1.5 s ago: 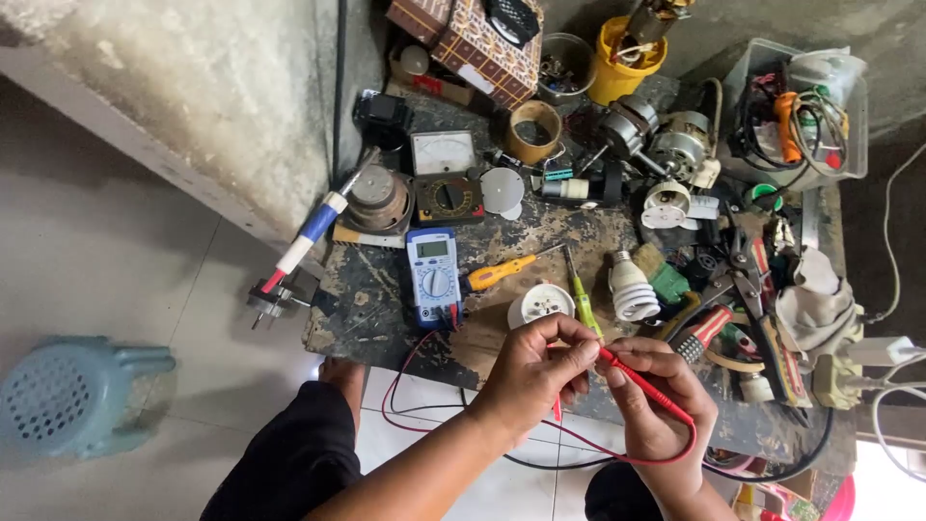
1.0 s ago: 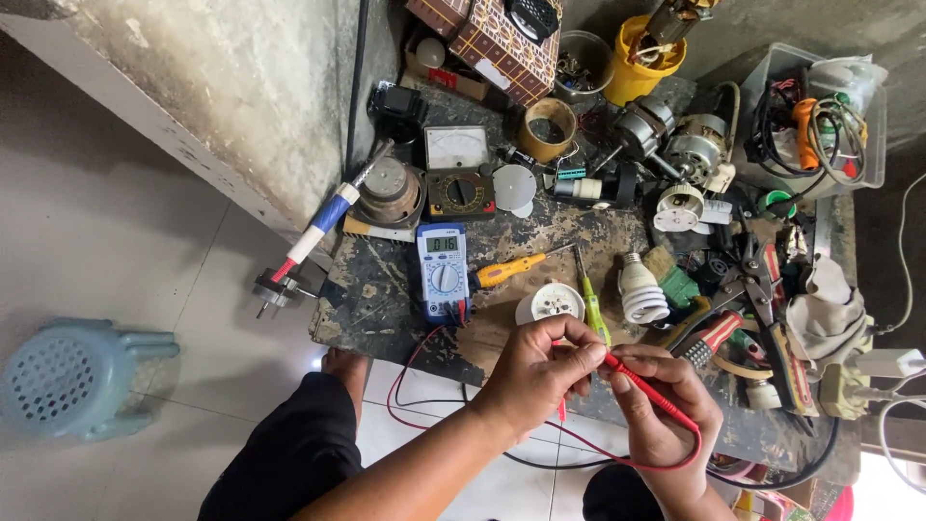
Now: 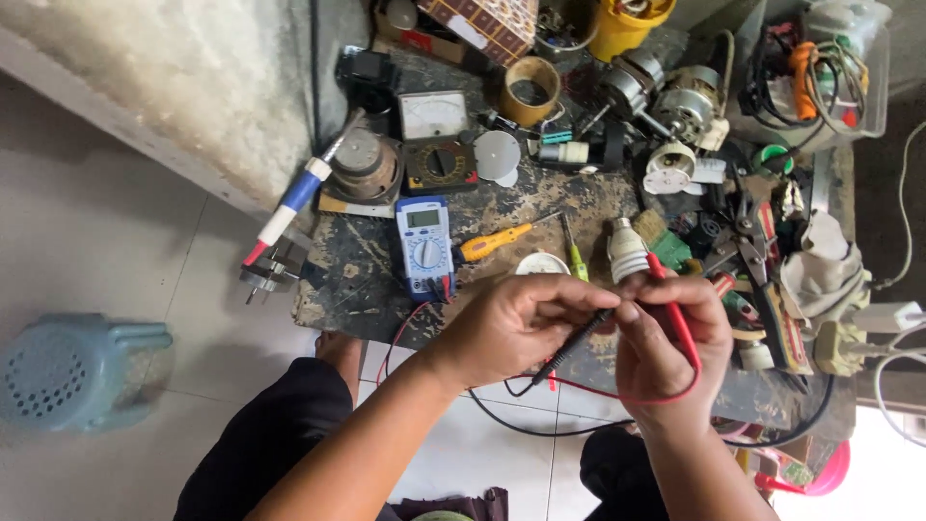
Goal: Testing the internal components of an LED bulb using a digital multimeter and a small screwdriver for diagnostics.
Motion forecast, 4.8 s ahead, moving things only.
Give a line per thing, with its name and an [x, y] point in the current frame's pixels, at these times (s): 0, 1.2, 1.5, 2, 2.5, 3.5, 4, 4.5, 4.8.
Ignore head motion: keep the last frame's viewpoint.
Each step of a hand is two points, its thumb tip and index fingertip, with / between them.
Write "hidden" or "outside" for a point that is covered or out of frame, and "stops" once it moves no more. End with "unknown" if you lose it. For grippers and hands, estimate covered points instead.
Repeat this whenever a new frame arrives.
red multimeter probe: [673, 307] [593, 294] [591, 291] [590, 289] [590, 288] [590, 288] [590, 289] [596, 289] [599, 294]
black multimeter probe: [574, 342] [515, 279] [515, 280] [511, 274] [510, 274] [510, 275] [510, 276] stops
left hand: [585, 331]/[611, 303] [535, 273]/[533, 260] [533, 276]/[533, 266] [530, 273]/[525, 264] stops
right hand: [624, 312]/[650, 302] [568, 289]/[572, 273] [565, 287]/[569, 273] [563, 287]/[567, 273] [565, 288]/[569, 272] [563, 286]/[567, 272] [563, 286]/[567, 272] [572, 285]/[576, 271] [577, 288]/[582, 274]

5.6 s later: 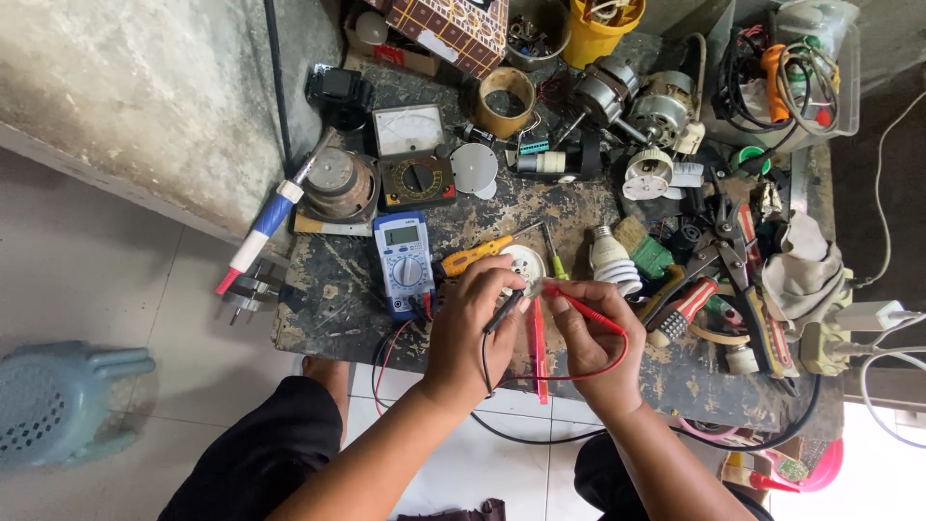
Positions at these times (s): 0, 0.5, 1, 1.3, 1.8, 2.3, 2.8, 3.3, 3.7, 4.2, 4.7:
red multimeter probe: [583, 308] [591, 300] [594, 291] [594, 291] [590, 292] [588, 292] [588, 292] [587, 292] [597, 296] stops
black multimeter probe: [503, 311] [503, 309] [505, 310] [505, 310] [504, 311] [504, 310] [503, 311] [504, 310] [502, 313] [493, 307] [457, 282]
left hand: [522, 298]/[522, 287] [517, 303]/[518, 296] [521, 304]/[523, 299] [522, 304]/[523, 297] [520, 305]/[521, 298] [521, 303]/[520, 299] [519, 304]/[519, 300] [520, 302]/[519, 298] [516, 304]/[516, 295] [514, 293]/[512, 287] [472, 256]/[483, 253]

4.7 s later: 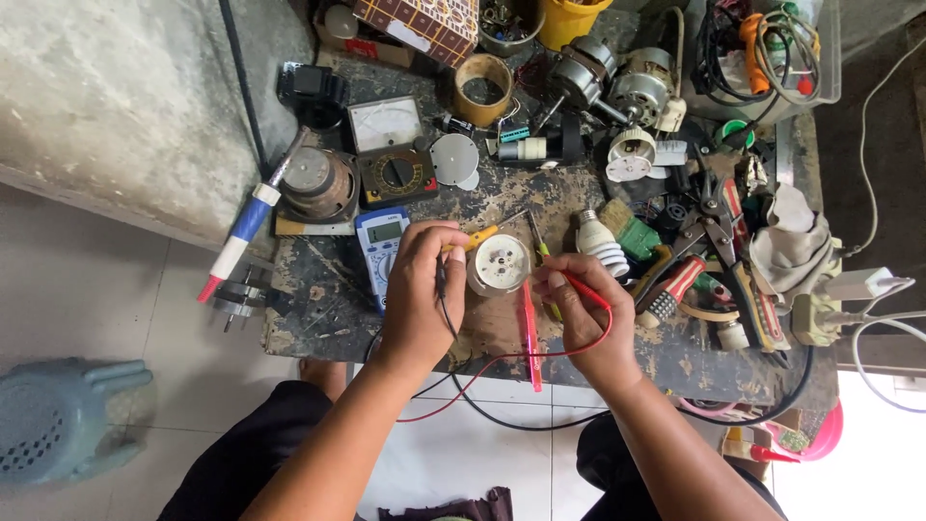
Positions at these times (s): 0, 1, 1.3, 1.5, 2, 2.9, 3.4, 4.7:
red multimeter probe: [579, 285] [545, 278] [546, 277] [546, 277] [535, 279] hidden hidden hidden
black multimeter probe: [440, 275] [459, 285] [459, 284] [458, 280] [471, 295] hidden hidden [485, 350]
green-handled screwdriver: [543, 252] [543, 252] [543, 252] [543, 252] [543, 252] [543, 252] [556, 246] [607, 274]
left hand: [453, 247]/[465, 244] [484, 267]/[480, 251] [487, 267]/[483, 250] [492, 273]/[482, 255] [503, 300]/[508, 234] [506, 306]/[500, 232] [508, 306]/[496, 238] [471, 232]/[481, 218]
right hand: [551, 276]/[546, 264] [509, 296]/[535, 252] [511, 295]/[533, 249] [515, 298]/[528, 244] [515, 297]/[527, 244] [585, 276]/[585, 260] [542, 268]/[542, 258] [556, 290]/[559, 255]

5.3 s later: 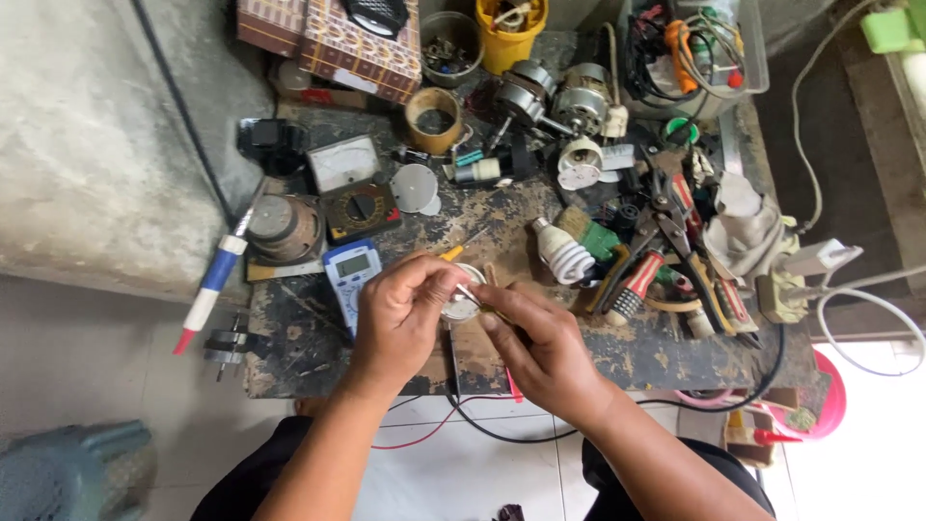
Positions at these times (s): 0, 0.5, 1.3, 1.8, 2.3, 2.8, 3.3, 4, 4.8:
green-handled screwdriver: [495, 313] hidden hidden [520, 312] [495, 316] [493, 312] [481, 322] [504, 348] [592, 330]
left hand: [455, 269]/[467, 280] [477, 278]/[495, 287] [446, 268]/[451, 264] [452, 263]/[461, 266] [466, 276]/[473, 278] [483, 282]/[490, 286] [480, 277]/[486, 286] [488, 278]/[497, 262] [471, 327]/[462, 267]
right hand: [489, 316]/[474, 292] [499, 314]/[489, 318] [525, 297]/[522, 276] [493, 312]/[488, 292] [486, 309]/[476, 294] [483, 310]/[480, 283] [480, 322]/[488, 315] [510, 308]/[543, 265] [547, 297]/[543, 279]

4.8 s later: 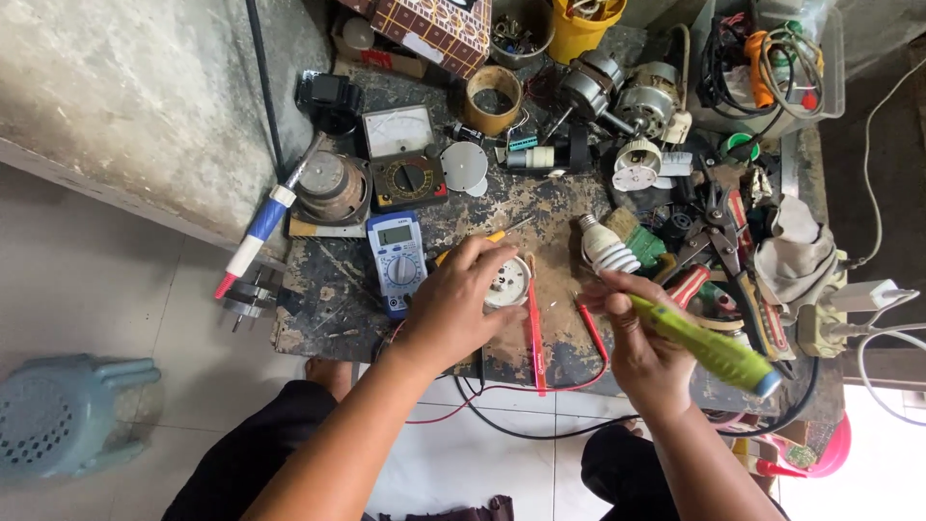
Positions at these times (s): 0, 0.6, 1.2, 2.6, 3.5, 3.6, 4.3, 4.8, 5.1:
green-handled screwdriver: [680, 330] [595, 355] [572, 346] [568, 338] [570, 334] [570, 334] [624, 294] [627, 261] [627, 270]
left hand: [512, 314]/[512, 253] [533, 314]/[501, 253] [528, 307]/[508, 258] [534, 306]/[508, 258] [534, 307]/[512, 256] [533, 304]/[512, 253] [528, 310]/[520, 259] [533, 307]/[537, 259] [530, 311]/[532, 259]
right hand: [602, 294]/[597, 275] [539, 309]/[543, 303] [517, 299]/[521, 299] [514, 292]/[517, 295] [517, 292]/[515, 293] [515, 292]/[516, 294] [545, 279]/[550, 277] [555, 262]/[556, 266] [552, 264]/[554, 270]

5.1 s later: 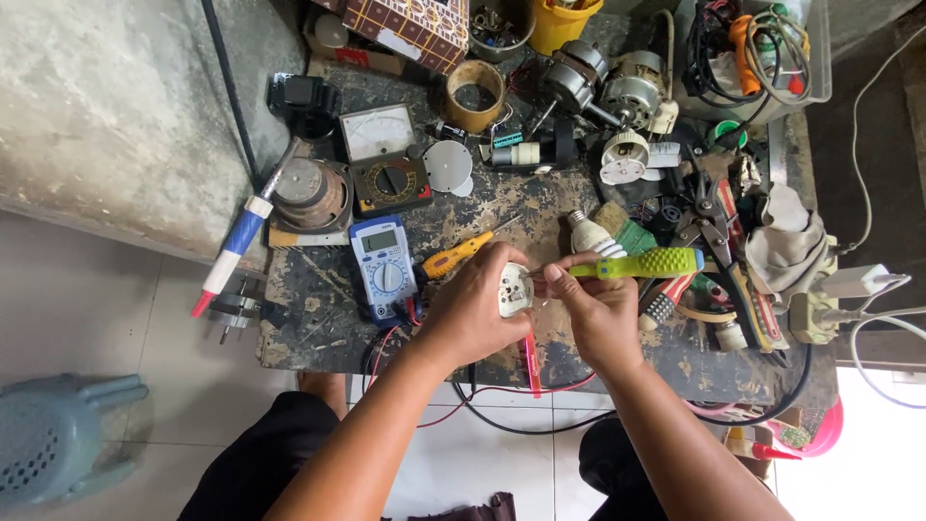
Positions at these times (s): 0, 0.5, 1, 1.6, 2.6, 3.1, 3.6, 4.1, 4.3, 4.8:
opened white LED bulb: [512, 289] [514, 292] [515, 291] [512, 292] [509, 287] [508, 288] [511, 284] [501, 282] [496, 285] [496, 267]
green-handled screwdriver: [619, 268] [630, 275] [634, 276] [636, 286] [619, 306] [623, 306] [641, 272] [563, 265] stops
left hand: [522, 314]/[522, 260] [522, 313]/[524, 263] [521, 314]/[526, 262] [520, 315]/[525, 263] [519, 309]/[519, 258] [520, 311]/[519, 258] [521, 310]/[518, 258] [519, 307]/[504, 252] [518, 310]/[499, 252] [533, 292]/[510, 227]
right hand: [542, 265]/[545, 270] [540, 270]/[542, 272] [545, 274]/[545, 274] [540, 280]/[543, 278] [530, 288]/[535, 283] [535, 287]/[540, 282] [545, 280]/[554, 278] [562, 308]/[571, 309] [556, 313]/[572, 299] [530, 328]/[542, 326]

